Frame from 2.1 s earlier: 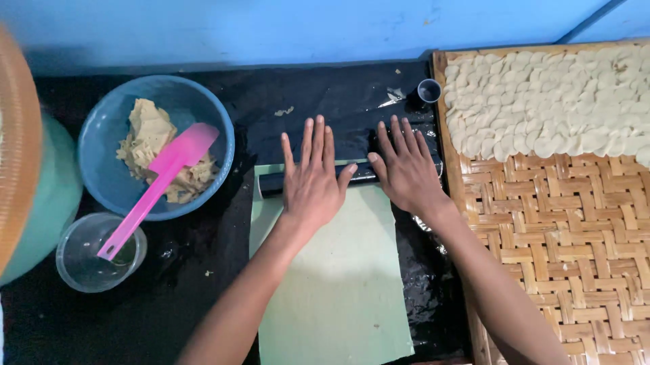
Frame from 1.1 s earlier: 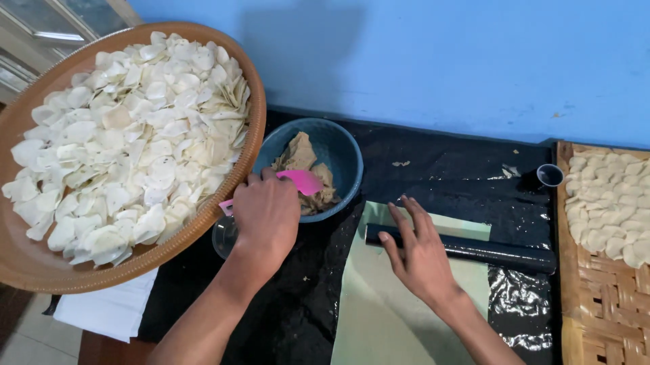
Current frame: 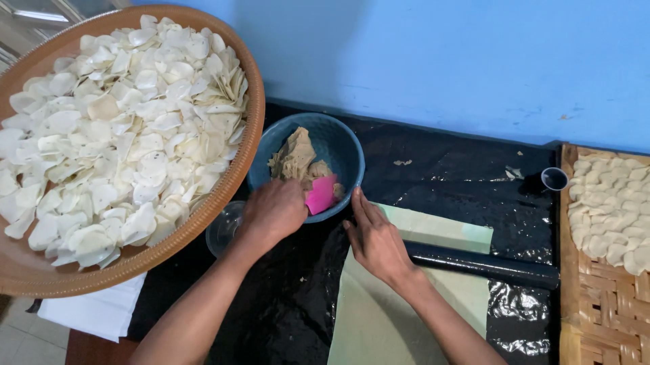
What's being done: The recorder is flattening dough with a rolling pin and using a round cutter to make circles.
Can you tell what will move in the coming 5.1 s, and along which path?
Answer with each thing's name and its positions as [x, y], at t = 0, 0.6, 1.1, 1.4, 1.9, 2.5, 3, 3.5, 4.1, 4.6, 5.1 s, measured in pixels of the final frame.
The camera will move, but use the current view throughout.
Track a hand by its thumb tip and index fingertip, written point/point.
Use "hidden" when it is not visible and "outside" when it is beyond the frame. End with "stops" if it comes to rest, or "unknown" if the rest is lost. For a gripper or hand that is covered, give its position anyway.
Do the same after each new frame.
black rolling pin: [463, 263] [463, 263] [463, 263] [454, 251] [462, 194] [463, 222] [439, 248] [431, 257] [422, 277] [419, 273] [422, 247]
pink spatula: [300, 206] [318, 203] [303, 173] stops
small lump of dough: hidden [365, 186] [474, 207] [552, 260] [514, 254] [508, 256] [494, 247] stops
left hand: [297, 197]/[294, 201] [309, 203]/[304, 209] [347, 208]/[342, 182] [432, 265]/[441, 237] [417, 233]/[411, 206] [431, 262]/[418, 229] [408, 265]/[409, 229] [421, 272]/[439, 244] [400, 310]/[427, 283] [431, 295]/[441, 267] [453, 238]/[437, 197]
right hand: [349, 226]/[358, 188] [352, 201]/[373, 175] [457, 221]/[461, 200] [529, 279]/[535, 266] [487, 270]/[494, 256] [486, 281]/[489, 255] [491, 245]/[489, 238] [506, 251]/[497, 240] [474, 313]/[504, 278] [482, 306]/[501, 272] [475, 236]/[486, 206]

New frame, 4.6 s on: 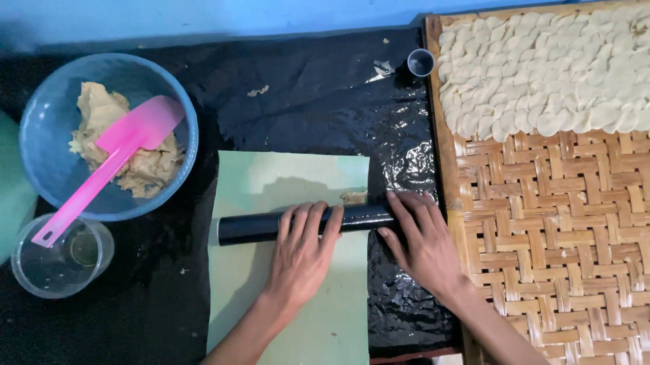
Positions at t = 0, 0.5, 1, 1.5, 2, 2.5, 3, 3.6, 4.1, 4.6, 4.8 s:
black rolling pin: [315, 222] [311, 193] [309, 182] [314, 203] [309, 187] [308, 168] [311, 167] [314, 190] [315, 232] [320, 192] [315, 211]
left hand: [333, 238]/[336, 207] [341, 172]/[313, 130] [337, 193]/[323, 160] [342, 217]/[333, 179] [335, 196]/[327, 162] [337, 152]/[315, 111] [334, 184]/[327, 143] [335, 218]/[332, 174] [320, 251]/[333, 216] [351, 176]/[326, 132] [348, 216]/[323, 168]
right hand: [384, 229]/[393, 192] [364, 160]/[369, 122] [355, 151]/[352, 139] [388, 183]/[392, 150] [373, 172]/[375, 142] [366, 124]/[367, 101] [384, 125]/[387, 110] [380, 194]/[397, 152] [379, 247]/[390, 211] [377, 176]/[384, 144] [369, 212]/[385, 171]

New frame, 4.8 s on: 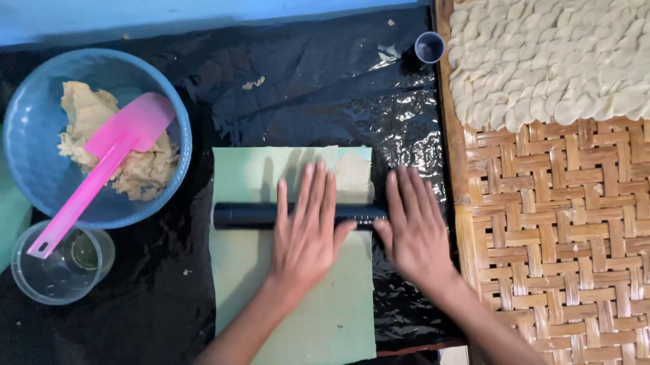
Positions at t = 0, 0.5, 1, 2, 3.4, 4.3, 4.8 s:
black rolling pin: [320, 217] [324, 208] [319, 181] [327, 156] [325, 119] [330, 91] [331, 81]
small lump of dough: [352, 170] [352, 170] hidden hidden hidden [354, 103] [345, 103]
left hand: [354, 222]/[328, 172] [343, 222]/[326, 182] [353, 163]/[324, 110] [351, 136]/[324, 87] [346, 61]/[316, 9] [322, 45]/[306, 63] [333, 73]/[307, 63]
right hand: [376, 218]/[394, 174] [378, 214]/[393, 176] [372, 152]/[383, 109] [368, 131]/[371, 98] [374, 73]/[390, 43] [378, 114]/[375, 96] [365, 121]/[361, 113]

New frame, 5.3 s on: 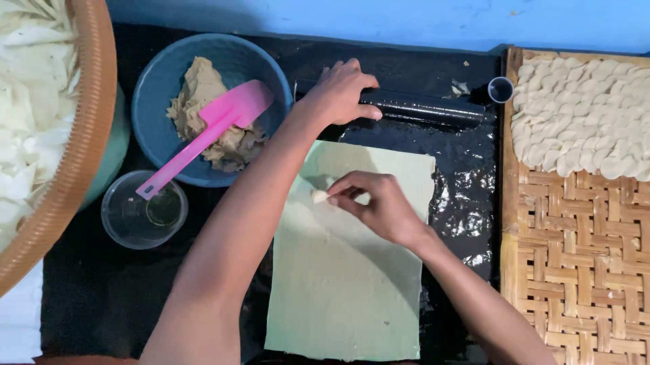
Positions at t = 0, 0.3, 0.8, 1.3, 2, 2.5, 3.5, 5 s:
pink spatula: [210, 134] [210, 134] [210, 134] [219, 132] [408, 204] [405, 210] [396, 226] [314, 234]
small lump of dough: [320, 196] [301, 182] stops
small scrap of dough: hidden hidden hidden hidden [427, 164] [427, 164] [439, 184] [381, 196]
left hand: [377, 119]/[375, 87] [372, 118]/[377, 85] [362, 121]/[345, 74] [220, 168]/[210, 162] [408, 224]/[398, 222] [409, 223]/[397, 224] [403, 244]/[392, 248] [329, 256]/[323, 261]
right hand: [333, 201]/[331, 192] [316, 186]/[309, 176] [469, 158]/[474, 138] [444, 171]/[441, 152] [437, 184]/[436, 159] [437, 185]/[432, 160] [434, 192]/[441, 171] [394, 202]/[387, 190]

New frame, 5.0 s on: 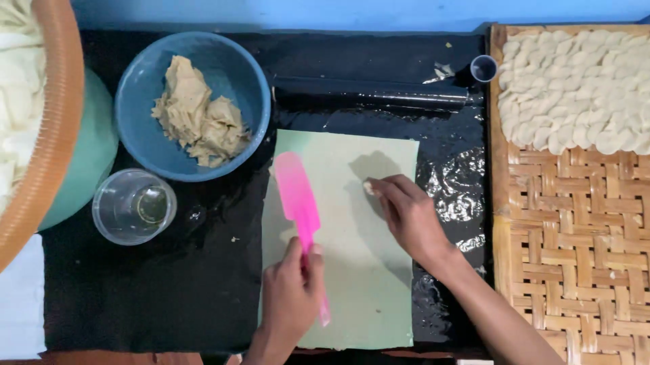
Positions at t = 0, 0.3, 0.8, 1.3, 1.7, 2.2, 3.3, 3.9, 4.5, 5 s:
black rolling pin: [371, 94] [371, 94] [371, 94] [371, 94] [371, 94] [369, 98] [366, 190] [370, 207] [372, 174] [373, 195]
pink spatula: [305, 228] [242, 209] [221, 151] stops
light green mat with a thin dough layer: [339, 239] [339, 239] [339, 239] [336, 244] [397, 256] [410, 251] stops
small scrap of dough: [370, 188] [296, 177] [295, 174] hidden hidden hidden hidden hidden hidden hidden
left hand: [319, 250]/[314, 254] [254, 230]/[248, 240] [193, 175]/[171, 159] [274, 222]/[260, 220] [324, 233]/[318, 229] [331, 223]/[326, 212] [364, 199]/[346, 158] [362, 223]/[341, 177] [364, 153]/[342, 115] [364, 199]/[341, 156]
right hand: [384, 193]/[376, 182] [308, 182]/[306, 176] [344, 191]/[337, 164] [427, 165]/[426, 156] [486, 174]/[505, 159] [429, 125]/[425, 87] [398, 201]/[413, 157] [402, 224]/[423, 178] [407, 153]/[422, 116] [398, 203]/[426, 158]

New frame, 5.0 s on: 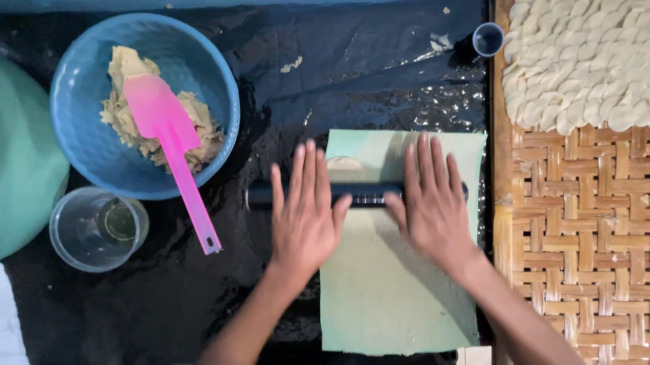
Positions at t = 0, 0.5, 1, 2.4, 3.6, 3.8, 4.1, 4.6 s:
black rolling pin: [356, 196] [356, 198] [362, 223] [362, 159] [376, 114] [375, 113] [381, 106] [365, 81]
small lump of dough: [344, 164] [344, 164] [344, 164] hidden hidden hidden hidden [348, 88]
left hand: [348, 196]/[317, 150] [343, 204]/[317, 160] [326, 239]/[320, 210] [324, 179]/[327, 139] [357, 68]/[326, 18] [350, 54]/[322, 22] [335, 126]/[333, 88] [316, 69]/[303, 70]
right hand: [385, 197]/[414, 144] [383, 209]/[409, 161] [394, 241]/[406, 198] [414, 82]/[407, 64] [391, 73]/[404, 38] [398, 54]/[417, 19] [414, 21]/[424, 8] [368, 102]/[359, 81]

